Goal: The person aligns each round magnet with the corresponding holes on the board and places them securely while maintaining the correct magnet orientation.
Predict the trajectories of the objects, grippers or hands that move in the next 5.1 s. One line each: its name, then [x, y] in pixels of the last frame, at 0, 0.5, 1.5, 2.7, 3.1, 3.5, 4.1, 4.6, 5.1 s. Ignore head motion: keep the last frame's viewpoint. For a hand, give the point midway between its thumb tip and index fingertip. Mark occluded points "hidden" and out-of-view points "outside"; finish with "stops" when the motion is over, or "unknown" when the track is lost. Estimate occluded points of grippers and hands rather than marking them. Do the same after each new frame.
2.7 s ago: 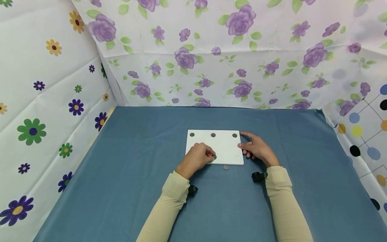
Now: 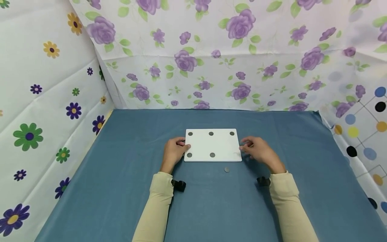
round gray magnet: [227, 169] [227, 169] [227, 170] [233, 164] [237, 158] stops
right hand: [237, 144] [231, 161] [224, 169] [229, 164] [232, 159] [233, 156] stops

